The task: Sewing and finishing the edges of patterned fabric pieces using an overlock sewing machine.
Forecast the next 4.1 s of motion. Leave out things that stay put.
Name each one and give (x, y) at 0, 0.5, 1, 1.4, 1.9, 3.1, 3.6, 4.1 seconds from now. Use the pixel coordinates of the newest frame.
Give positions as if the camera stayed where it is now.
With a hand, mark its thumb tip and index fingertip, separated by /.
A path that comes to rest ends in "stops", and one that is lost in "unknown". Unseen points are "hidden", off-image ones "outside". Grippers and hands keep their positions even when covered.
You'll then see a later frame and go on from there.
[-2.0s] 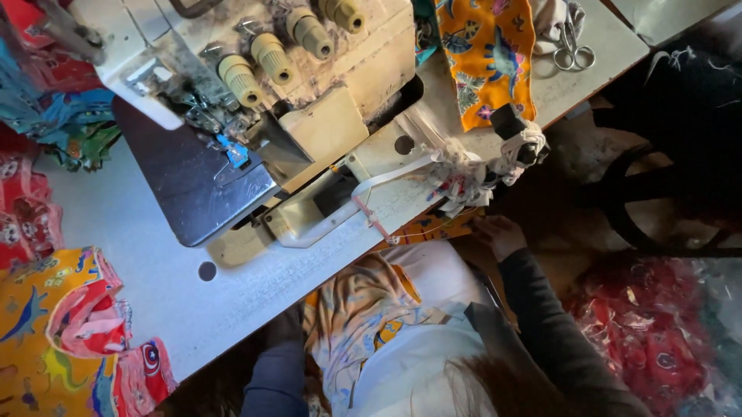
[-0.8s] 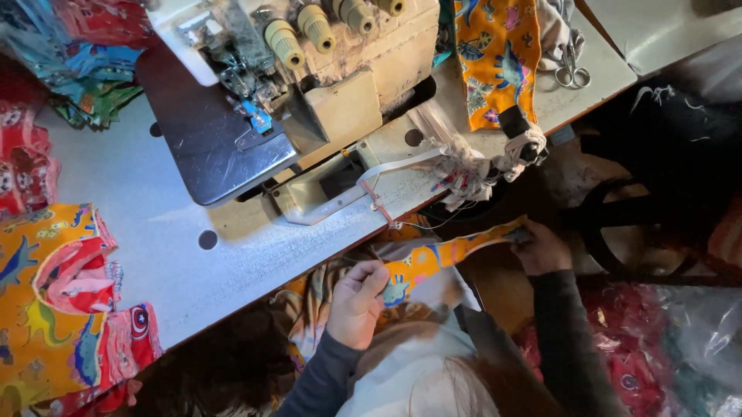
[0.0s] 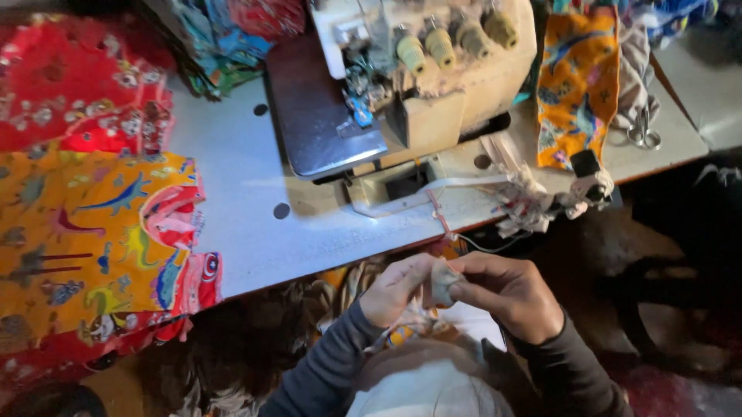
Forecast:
narrow orange dinosaur-print fabric band: (442, 284) (364, 143) (327, 105) hidden hidden hidden hidden hidden
inside-out orange dinosaur-print garment: (342, 299) (342, 299) (342, 299) (342, 299) (372, 313) (325, 340) (327, 344) (352, 211)
left hand: (429, 257)/(447, 263) (352, 127)/(325, 114) (313, 111)/(291, 99) (400, 287)/(395, 278) (343, 328)/(343, 326) (317, 338)/(304, 330) (284, 333)/(284, 330) (345, 119)/(351, 109)
right hand: (445, 290)/(441, 268) (382, 138)/(404, 115) (383, 132)/(402, 138) (445, 163)/(455, 140) (397, 285)/(372, 274) (337, 357)/(346, 349) (391, 373)/(411, 359) (417, 205)/(412, 201)

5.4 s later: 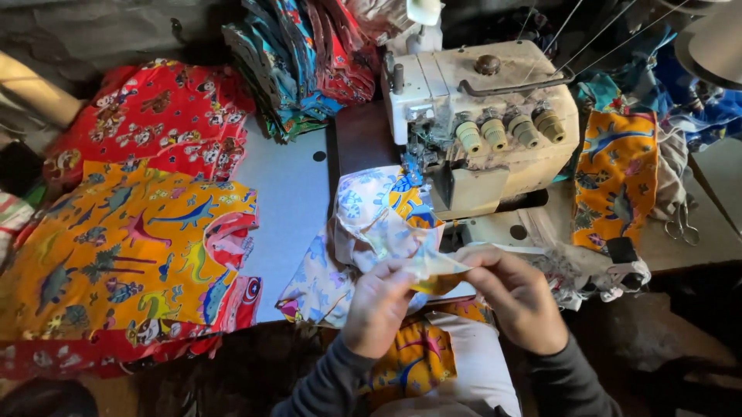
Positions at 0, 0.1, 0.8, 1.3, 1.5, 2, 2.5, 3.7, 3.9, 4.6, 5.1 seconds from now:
narrow orange dinosaur-print fabric band: (436, 272) (436, 284) (415, 238) (400, 236) (403, 212) (408, 213) (396, 205) (415, 195) (415, 198) (418, 221) (408, 227)
inside-out orange dinosaur-print garment: (359, 237) (359, 237) (359, 237) (359, 237) (361, 260) (367, 249) (361, 250) (366, 266) (365, 269) (362, 263) (373, 280)
left hand: (409, 276)/(418, 271) (393, 273)/(399, 282) (410, 290)/(385, 276) (395, 210)/(396, 210) (403, 178)/(400, 174) (402, 168)/(390, 159) (386, 188)/(390, 182) (400, 202)/(402, 186) (400, 208)/(407, 200) (376, 205)/(373, 197) (401, 245)/(395, 239)
right hand: (472, 273)/(461, 271) (482, 273)/(471, 274) (454, 308)/(478, 307) (431, 244)/(429, 248) (420, 219)/(426, 226) (434, 209)/(426, 194) (429, 210)/(419, 198) (439, 210)/(436, 194) (435, 213)/(432, 201) (421, 253)/(419, 245) (407, 253)/(396, 240)

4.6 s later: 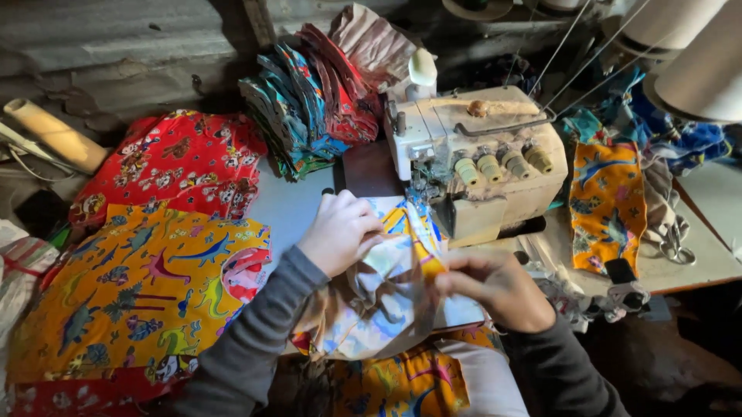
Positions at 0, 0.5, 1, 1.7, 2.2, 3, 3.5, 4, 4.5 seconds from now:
narrow orange dinosaur-print fabric band: (424, 255) (416, 261) (413, 254) (422, 270) (418, 226) (411, 218) (396, 266) (417, 273) (406, 233)
inside-out orange dinosaur-print garment: (377, 295) (385, 312) (391, 308) (389, 286) (383, 284) (378, 248) (388, 252) (405, 250) (385, 223)
left hand: (384, 241)/(381, 234) (411, 278)/(405, 272) (403, 292)/(388, 288) (401, 266)/(392, 271) (410, 247)/(411, 236) (369, 208)/(372, 204) (382, 295)/(365, 283) (397, 265)/(396, 253) (402, 266)/(383, 260)
right hand: (429, 285)/(427, 277) (416, 286)/(406, 274) (430, 269)/(430, 268) (452, 290)/(441, 285) (432, 254)/(419, 241) (438, 254)/(425, 256) (411, 272)/(406, 267) (450, 300)/(442, 287) (431, 248)/(421, 235)

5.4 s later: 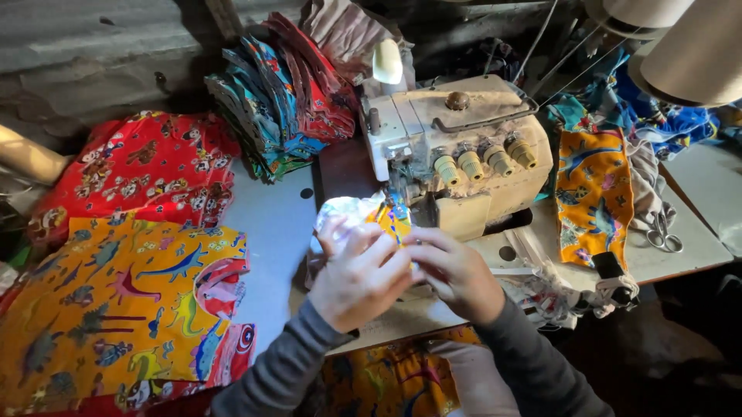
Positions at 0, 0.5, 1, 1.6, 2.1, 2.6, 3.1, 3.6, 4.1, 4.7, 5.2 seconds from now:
narrow orange dinosaur-print fabric band: (392, 226) (384, 211) (373, 240) hidden hidden hidden hidden hidden hidden hidden hidden
inside-out orange dinosaur-print garment: (350, 229) (350, 230) (360, 269) hidden hidden hidden hidden hidden hidden hidden hidden
orange dinosaur-print fabric panel: (392, 382) (392, 382) (392, 382) (392, 382) (392, 382) outside outside outside outside (334, 369) (352, 311)
left hand: (408, 266)/(394, 267) (399, 253)/(395, 256) (428, 313)/(417, 318) (300, 401)/(302, 393) (307, 346)/(296, 339) (297, 355)/(297, 359) (378, 371)/(378, 373) (270, 330)/(281, 357) (316, 299)/(323, 314) (283, 233)/(274, 214) (369, 276)/(359, 230)
right hand: (412, 265)/(398, 253) (420, 260)/(410, 243) (439, 252)/(424, 248) (439, 398)/(424, 385) (422, 395)/(411, 384) (390, 408)/(385, 402) (387, 389)/(374, 376) (484, 374)/(460, 354) outside/(413, 409) (404, 250)/(404, 241) (438, 272)/(447, 241)

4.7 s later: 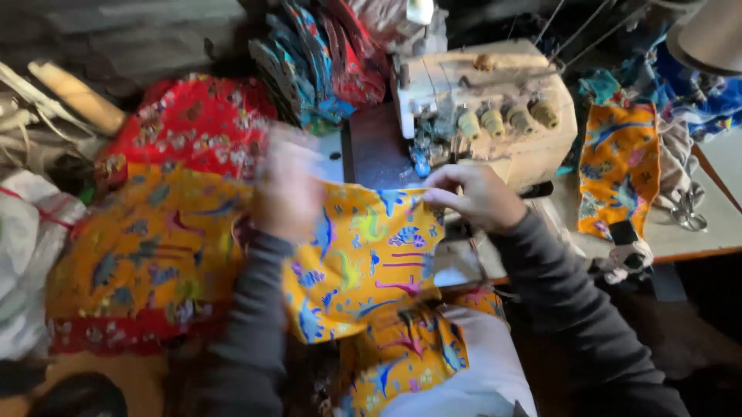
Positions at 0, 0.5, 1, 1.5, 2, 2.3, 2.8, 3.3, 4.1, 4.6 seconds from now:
orange dinosaur-print fabric panel: (359, 255) (378, 232) (324, 261) (324, 261) (324, 261) (324, 261) (417, 257) (425, 262) (410, 233) (392, 254)
orange dinosaur-print shirt panel: (156, 237) (156, 237) (155, 237) (162, 193) (206, 164) (319, 267) (361, 247) (336, 248) (356, 245) (366, 266)
left hand: (316, 175)/(309, 159) (390, 221)/(385, 179) (235, 295)/(228, 297) (51, 252)/(59, 234) outside (159, 208)/(166, 229) (402, 185)/(403, 173) (433, 207)/(425, 183) (392, 180)/(389, 152) (457, 255)/(460, 243)
right hand: (425, 200)/(425, 192) (455, 226)/(466, 198) (285, 276)/(266, 265) (211, 140)/(210, 145) (353, 95)/(358, 88) (451, 168)/(455, 165) (435, 202)/(438, 210) (444, 218)/(443, 228) (434, 189)/(442, 212) (461, 202)/(448, 217)

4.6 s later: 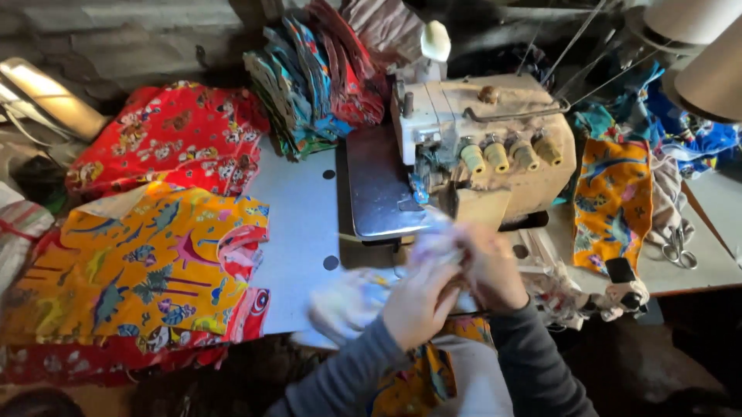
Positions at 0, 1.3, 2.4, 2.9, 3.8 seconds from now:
orange dinosaur-print fabric panel: (388, 284) (416, 241) (413, 207) (398, 196) (389, 196)
orange dinosaur-print shirt panel: (359, 295) (353, 238) (371, 256) (375, 245) (366, 241)
left hand: (455, 288)/(459, 275) (398, 221)/(407, 200) (427, 216)/(430, 212) (408, 198)/(392, 184) (403, 194)/(390, 164)
right hand: (462, 233)/(448, 248) (462, 226)/(444, 245) (438, 248)/(445, 245) (433, 241)/(432, 252) (433, 227)/(443, 203)

